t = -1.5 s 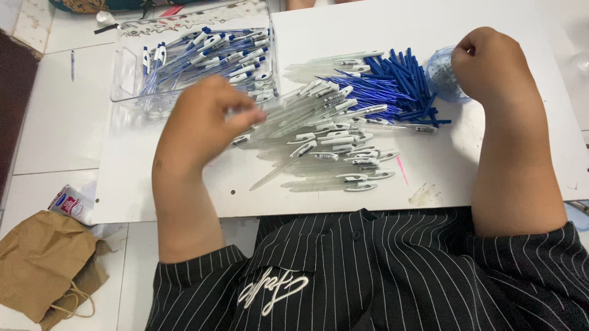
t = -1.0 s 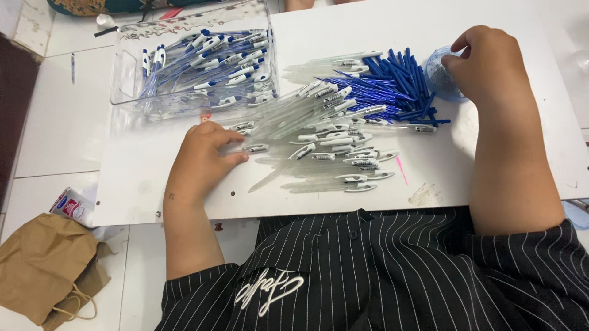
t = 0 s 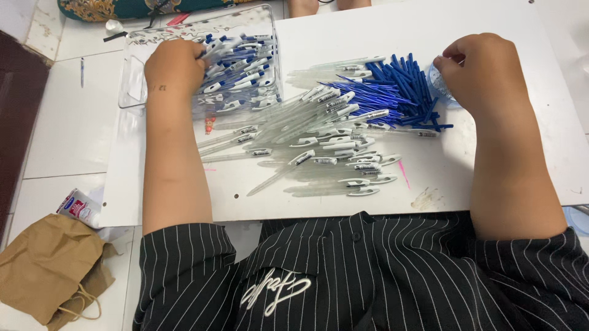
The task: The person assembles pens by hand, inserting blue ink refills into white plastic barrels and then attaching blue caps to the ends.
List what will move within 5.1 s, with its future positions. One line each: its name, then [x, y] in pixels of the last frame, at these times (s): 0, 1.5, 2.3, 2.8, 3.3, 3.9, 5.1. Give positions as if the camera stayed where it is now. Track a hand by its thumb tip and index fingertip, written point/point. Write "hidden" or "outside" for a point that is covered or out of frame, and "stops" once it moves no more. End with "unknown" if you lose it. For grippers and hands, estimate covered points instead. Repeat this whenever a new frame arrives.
clear pen barrel with white clip: hidden [330, 87] [315, 87] [343, 99] [334, 92] [314, 78] [319, 94]
left hand: [199, 62]/[200, 70] [314, 91]/[340, 75] [310, 89]/[323, 74] [337, 86]/[352, 90] [323, 80]/[341, 80] [305, 76]/[316, 72] [322, 111]/[322, 98]
right hand: [439, 60]/[443, 62] [398, 88]/[388, 111] [410, 92]/[424, 102] [364, 86]/[349, 113] [354, 96]/[351, 109] [375, 94]/[370, 91] [457, 59]/[452, 60]

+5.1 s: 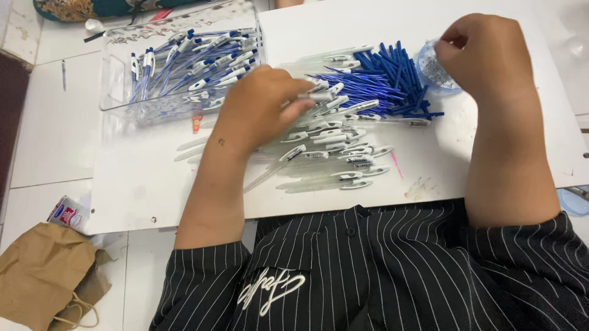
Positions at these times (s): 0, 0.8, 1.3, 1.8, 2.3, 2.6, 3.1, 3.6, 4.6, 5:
clear pen barrel with white clip: hidden hidden hidden hidden hidden [265, 101] [306, 94] [346, 88] [335, 83] [323, 76]
blue pen cap: hidden hidden hidden hidden hidden hidden hidden [382, 82] [383, 61] [384, 55]
left hand: [312, 105]/[311, 91] [348, 124]/[330, 117] [211, 43]/[196, 85] [216, 55]/[215, 90] [227, 47]/[243, 42] [368, 196]/[375, 125] [360, 212]/[393, 158] [343, 92]/[348, 81] [332, 91]/[330, 90] [323, 82]/[325, 83]
right hand: [447, 46]/[442, 47] [431, 48]/[443, 54] [417, 52]/[431, 61] [414, 54]/[427, 62] [393, 55]/[424, 83] [345, 125]/[328, 103] [340, 126]/[326, 107] [344, 102]/[340, 91] [377, 60]/[374, 78] [411, 30]/[419, 66]

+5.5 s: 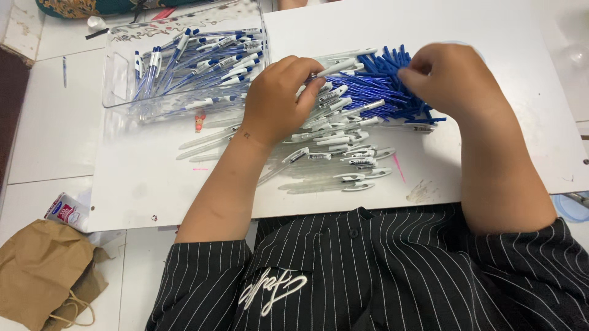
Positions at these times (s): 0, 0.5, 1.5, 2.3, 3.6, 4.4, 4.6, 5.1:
clear pen barrel with white clip: [322, 73] [345, 91] [306, 56] [291, 50] [322, 86] hidden hidden hidden
blue ink refill: hidden hidden [359, 60] [422, 38] hidden hidden hidden hidden
left hand: [321, 79]/[321, 76] [331, 79]/[344, 82] [298, 64]/[302, 52] [292, 58]/[294, 52] [322, 94]/[325, 86] [230, 48]/[225, 91] [239, 57]/[229, 100] [235, 44]/[198, 80]
right hand: [403, 72]/[412, 81] [369, 65]/[359, 100] [379, 63]/[380, 82] [438, 37]/[433, 56] [379, 82]/[378, 81] [399, 60]/[429, 85] [391, 71]/[432, 90] [392, 68]/[431, 92]

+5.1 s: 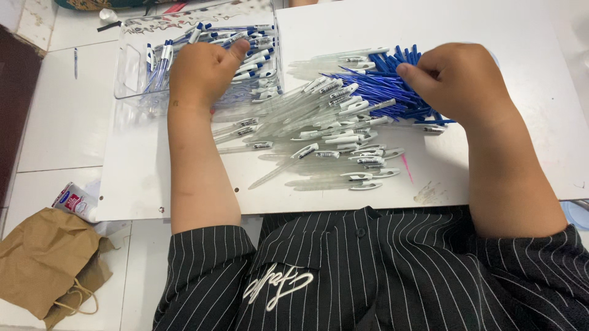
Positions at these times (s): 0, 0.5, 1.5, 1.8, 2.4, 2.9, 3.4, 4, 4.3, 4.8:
clear pen barrel with white clip: hidden hidden [357, 76] [352, 75] [353, 80] [330, 59] [325, 53] [335, 68] [324, 55] [328, 59]
clear pen barrel with white clip: hidden [277, 73] [251, 69] [243, 66] [242, 66] hidden hidden hidden hidden hidden
blue pen cap: hidden hidden hidden hidden [399, 63] [445, 21] [430, 43] hidden hidden hidden
blue ink refill: hidden hidden hidden hidden hidden [374, 42] [367, 35] [369, 62] [429, 20] [372, 75]
left hand: [247, 39]/[209, 74] [373, 180]/[330, 137] [345, 87]/[340, 84] [336, 81]/[332, 77] [343, 88]/[332, 86] [322, 70]/[314, 67] [313, 61]/[308, 59] [323, 77]/[317, 70] [313, 64]/[306, 60] [319, 68]/[312, 63]
right hand: [404, 68]/[443, 93] [351, 116]/[342, 98] [406, 54]/[392, 57] [401, 60]/[402, 58] [409, 49]/[403, 70] [481, 1]/[465, 35] [450, 28]/[456, 53] [406, 58]/[407, 75] [480, 22]/[481, 33] [400, 77]/[412, 96]

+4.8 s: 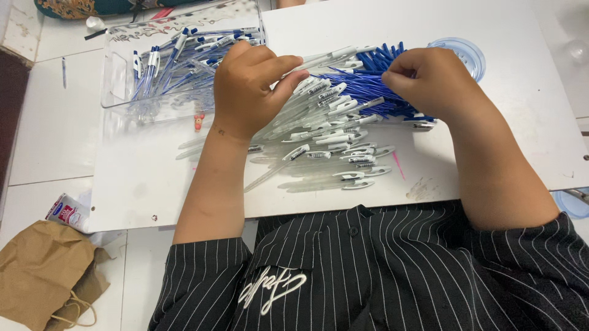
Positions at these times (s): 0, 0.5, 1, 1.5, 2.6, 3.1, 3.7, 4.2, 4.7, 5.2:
clear pen barrel with white clip: [316, 61] [320, 63] [321, 71] [288, 70] [321, 87] hidden hidden hidden hidden hidden
clear pen barrel with white clip: hidden hidden hidden hidden hidden [262, 75] [286, 88] [317, 119] [339, 67] [339, 72]
blue ink refill: [361, 74] [364, 65] [371, 54] hidden hidden hidden hidden hidden hidden hidden
left hand: [307, 70]/[300, 65] [317, 84]/[304, 57] [292, 66]/[301, 69] [287, 67]/[295, 67] [300, 68]/[296, 55] [350, 123]/[354, 86] [329, 201]/[341, 137] [385, 221]/[398, 166] [321, 77]/[327, 68] [324, 78]/[329, 74]
right hand: [389, 76]/[402, 93] [386, 66]/[387, 74] [400, 56]/[403, 69] [384, 76]/[385, 63] [360, 84]/[358, 78] [363, 82]/[354, 55] [332, 121]/[322, 94] [353, 122]/[349, 135] [388, 60]/[375, 56] [394, 57]/[387, 80]

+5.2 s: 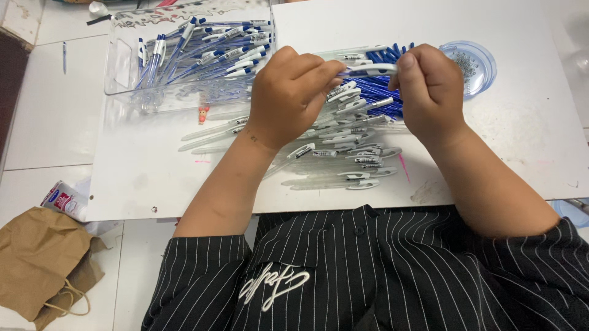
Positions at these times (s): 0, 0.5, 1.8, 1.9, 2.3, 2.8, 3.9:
clear pen barrel with white clip: [352, 70] [315, 40] [326, 54] [320, 51] [314, 43] [340, 70] hidden
blue ink refill: hidden [335, 34] [378, 50] [390, 41] [428, 30] hidden hidden
left hand: [336, 75]/[342, 71] [303, 47]/[306, 43] [315, 58]/[316, 52] [309, 54]/[312, 48] [305, 49]/[306, 44] [329, 63]/[333, 57] [287, 72]/[290, 74]
right hand: [408, 58]/[398, 81] [483, 6]/[472, 44] [414, 51]/[412, 56] [432, 40]/[430, 46] [481, 13]/[472, 40] [409, 38]/[384, 65] [439, 49]/[446, 60]

